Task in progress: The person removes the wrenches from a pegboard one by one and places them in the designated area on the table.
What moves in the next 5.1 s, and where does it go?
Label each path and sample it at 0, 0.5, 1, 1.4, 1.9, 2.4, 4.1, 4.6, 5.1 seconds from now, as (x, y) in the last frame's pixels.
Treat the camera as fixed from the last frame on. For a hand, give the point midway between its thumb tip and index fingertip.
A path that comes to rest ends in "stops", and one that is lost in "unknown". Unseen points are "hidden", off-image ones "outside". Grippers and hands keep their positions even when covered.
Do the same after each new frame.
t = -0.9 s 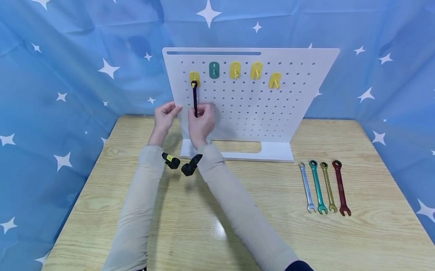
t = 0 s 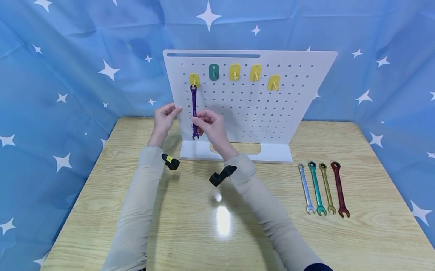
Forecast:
purple wrench: (194, 112) (200, 108) (217, 118) (235, 128) (257, 140) (287, 150) hidden (354, 189) (350, 188)
right hand: (198, 118) (204, 113) (222, 123) (241, 133) (262, 144) (291, 154) unknown

